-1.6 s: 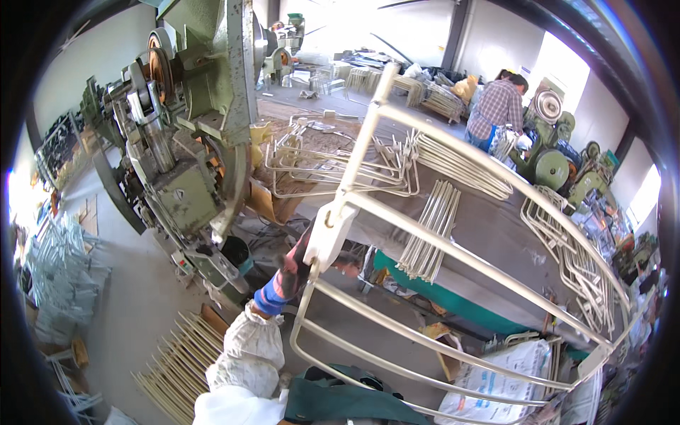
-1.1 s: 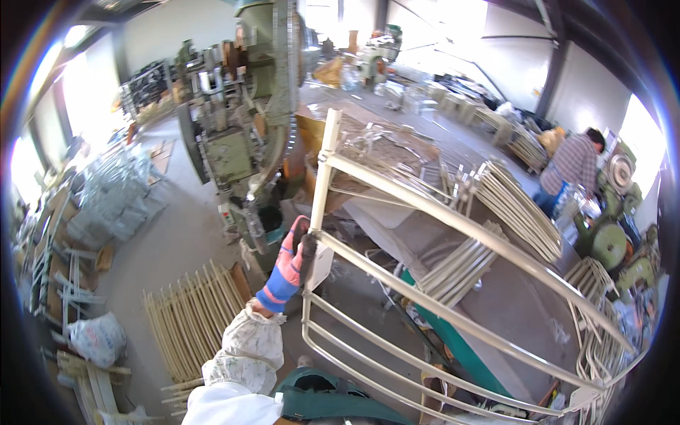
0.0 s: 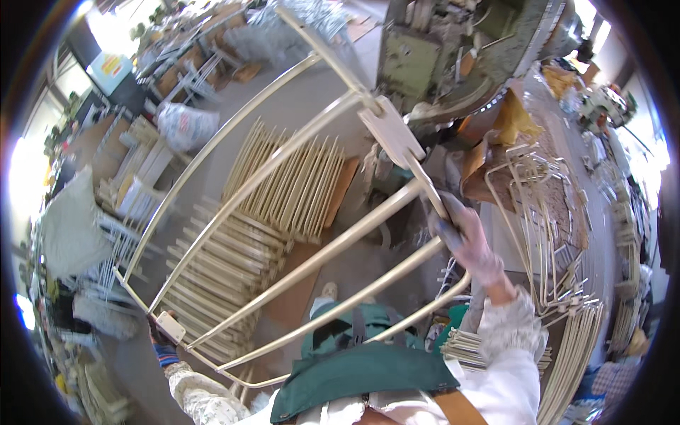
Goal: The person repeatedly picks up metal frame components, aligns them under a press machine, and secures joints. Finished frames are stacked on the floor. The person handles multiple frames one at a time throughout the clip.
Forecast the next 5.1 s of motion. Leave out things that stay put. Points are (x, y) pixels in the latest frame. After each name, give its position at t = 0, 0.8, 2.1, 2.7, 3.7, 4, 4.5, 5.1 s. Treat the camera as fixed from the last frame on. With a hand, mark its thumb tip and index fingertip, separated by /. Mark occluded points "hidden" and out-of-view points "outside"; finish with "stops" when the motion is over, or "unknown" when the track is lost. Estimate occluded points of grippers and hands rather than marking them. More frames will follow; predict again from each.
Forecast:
cream tubular metal rail frame: (282, 239) (281, 241) (289, 216) (297, 217) (287, 246) (287, 238) (284, 229) (271, 251)
left hand: (148, 316)/(165, 315) (207, 362)/(210, 363) (202, 371)/(212, 374) (222, 379)/(226, 381) (253, 397)/(249, 400) (232, 387)/(222, 392) (227, 378)/(219, 382) (214, 408)/(209, 407)
right hand: (439, 221)/(431, 200) (395, 187)/(405, 196) (406, 145)/(399, 150) (381, 156)/(375, 168) (380, 151)/(375, 159) (410, 146)/(408, 143) (411, 155)/(410, 158) (392, 170)/(394, 190)

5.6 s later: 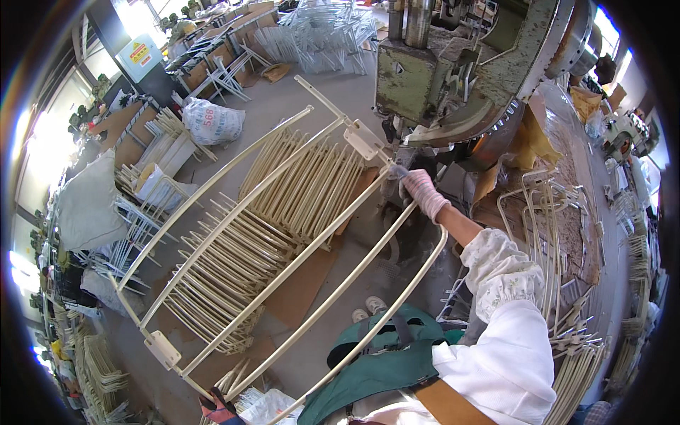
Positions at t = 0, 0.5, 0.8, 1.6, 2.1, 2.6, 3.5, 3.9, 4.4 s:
cream tubular metal rail frame: (271, 260) (289, 246) (296, 252) (305, 263) (310, 254) (300, 258) (295, 244) (290, 248) (274, 276)
left hand: (209, 390)/(208, 391) (217, 375)/(216, 376) (220, 379)/(220, 380) (236, 387)/(236, 391) (218, 366)/(221, 366) (193, 349)/(184, 353) (193, 325)/(178, 330) (175, 339)/(179, 346) (163, 371)/(166, 377)
right hand: (393, 170)/(401, 193) (397, 165)/(408, 175) (398, 164)/(405, 174) (381, 169)/(377, 179) (380, 168)/(373, 178) (376, 175)/(376, 179) (424, 184)/(423, 192) (426, 208)/(422, 210) (378, 170)/(378, 197)

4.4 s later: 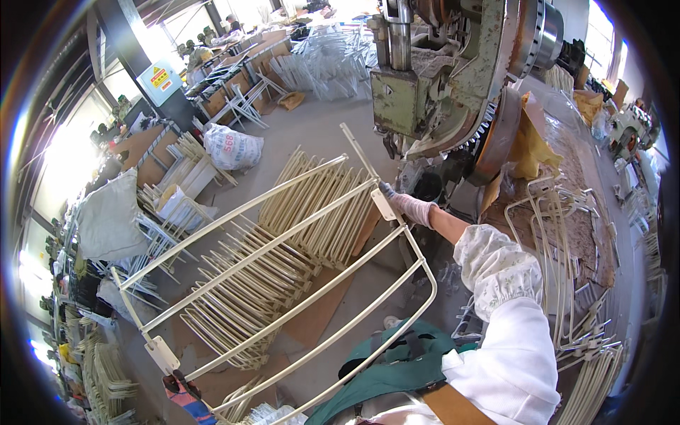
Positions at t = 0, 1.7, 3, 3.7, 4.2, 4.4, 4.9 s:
cream tubular metal rail frame: (287, 282) (336, 289) (349, 289) (356, 288) (348, 290) (351, 288) (343, 286)
left hand: (173, 371)/(176, 377) (205, 366)/(208, 377) (215, 363)/(218, 371) (226, 369)/(230, 378) (220, 375)/(225, 384) (224, 362)/(233, 376) (219, 318)/(216, 319)
right hand: (381, 184)/(383, 210) (403, 170)/(407, 192) (403, 172)/(400, 192) (401, 181)/(403, 195) (372, 175)/(369, 182) (381, 179)/(378, 186) (386, 183)/(381, 188)

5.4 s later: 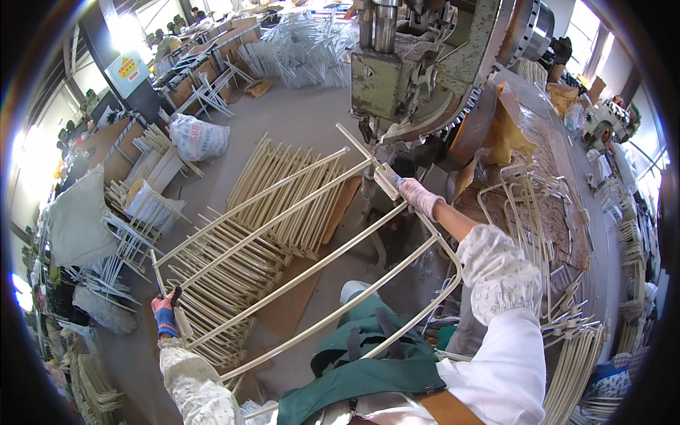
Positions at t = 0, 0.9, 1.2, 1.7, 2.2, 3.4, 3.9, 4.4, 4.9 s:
cream tubular metal rail frame: (303, 266) (305, 258) (292, 260) (222, 268) (229, 361) (273, 267) (252, 335) (281, 308) (302, 286)
left hand: (173, 288)/(167, 293) (172, 280)/(173, 286) (148, 278)/(156, 288) (102, 349)/(102, 343) (230, 335)/(204, 321) (193, 369)/(186, 364) (112, 351)/(113, 355) (130, 345)/(137, 346) (138, 282)/(146, 296)
right hand: (393, 180)/(395, 193) (391, 175)/(394, 191) (396, 177)/(391, 193) (319, 141)/(317, 149) (275, 311)/(293, 306) unknown

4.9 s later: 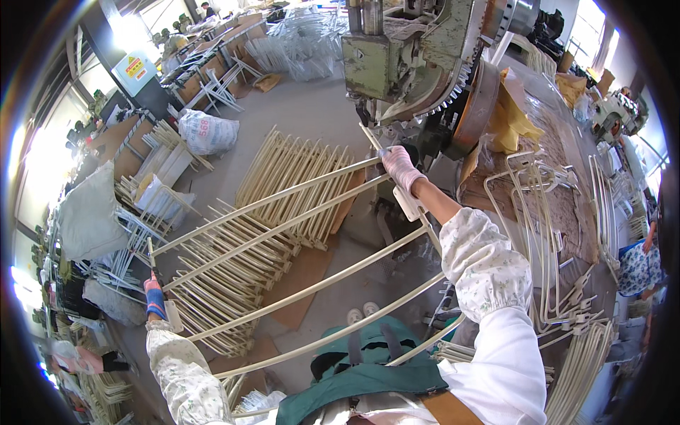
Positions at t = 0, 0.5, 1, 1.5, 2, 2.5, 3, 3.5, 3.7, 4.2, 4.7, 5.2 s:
cream tubular metal rail frame: (308, 271) (307, 277) (323, 276) (321, 284) (340, 265) (307, 253) (285, 239) (293, 248) (286, 240) (275, 206) (272, 206) (281, 205)
left hand: (150, 268)/(158, 282) (148, 279)/(148, 288) (159, 288)/(167, 299) (156, 304)/(166, 316) (183, 259)/(191, 272) (169, 217)/(170, 230) (160, 214)/(164, 221) (185, 206)/(188, 220) (188, 198)/(190, 209) (208, 144)/(206, 152) (216, 128)/(213, 143) (232, 109)/(227, 117)
right hand: (376, 152)/(383, 161) (372, 159)/(377, 159) (377, 147)/(383, 154) (370, 146)/(375, 156) (407, 147)/(408, 154) (390, 150)/(389, 162) (366, 145)/(363, 157) (366, 146)/(363, 149) (368, 141)/(360, 146) (373, 135)/(371, 132) (375, 140)/(372, 140) (375, 192)/(376, 202)

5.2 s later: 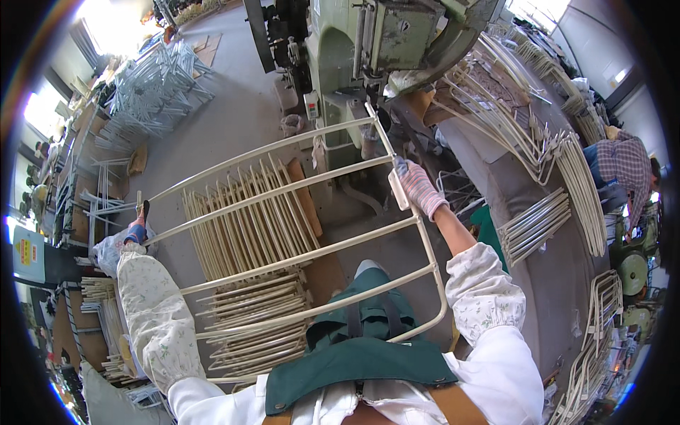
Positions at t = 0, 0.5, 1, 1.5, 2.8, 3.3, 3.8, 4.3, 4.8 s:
cream tubular metal rail frame: (297, 250) (287, 238) (301, 230) (300, 232) (222, 222) outside outside outside (278, 414)
left hand: (142, 209)/(142, 222) (137, 207)/(132, 203) (154, 213)/(153, 193) (151, 223)/(143, 204) (105, 423)/outside outside outside outside (304, 404)/(303, 399)
right hand: (398, 162)/(399, 170) (389, 153)/(386, 172) (402, 158)/(399, 174) (396, 156)/(394, 172) (440, 246)/(417, 255) outside outside outside (328, 407)/(326, 403)

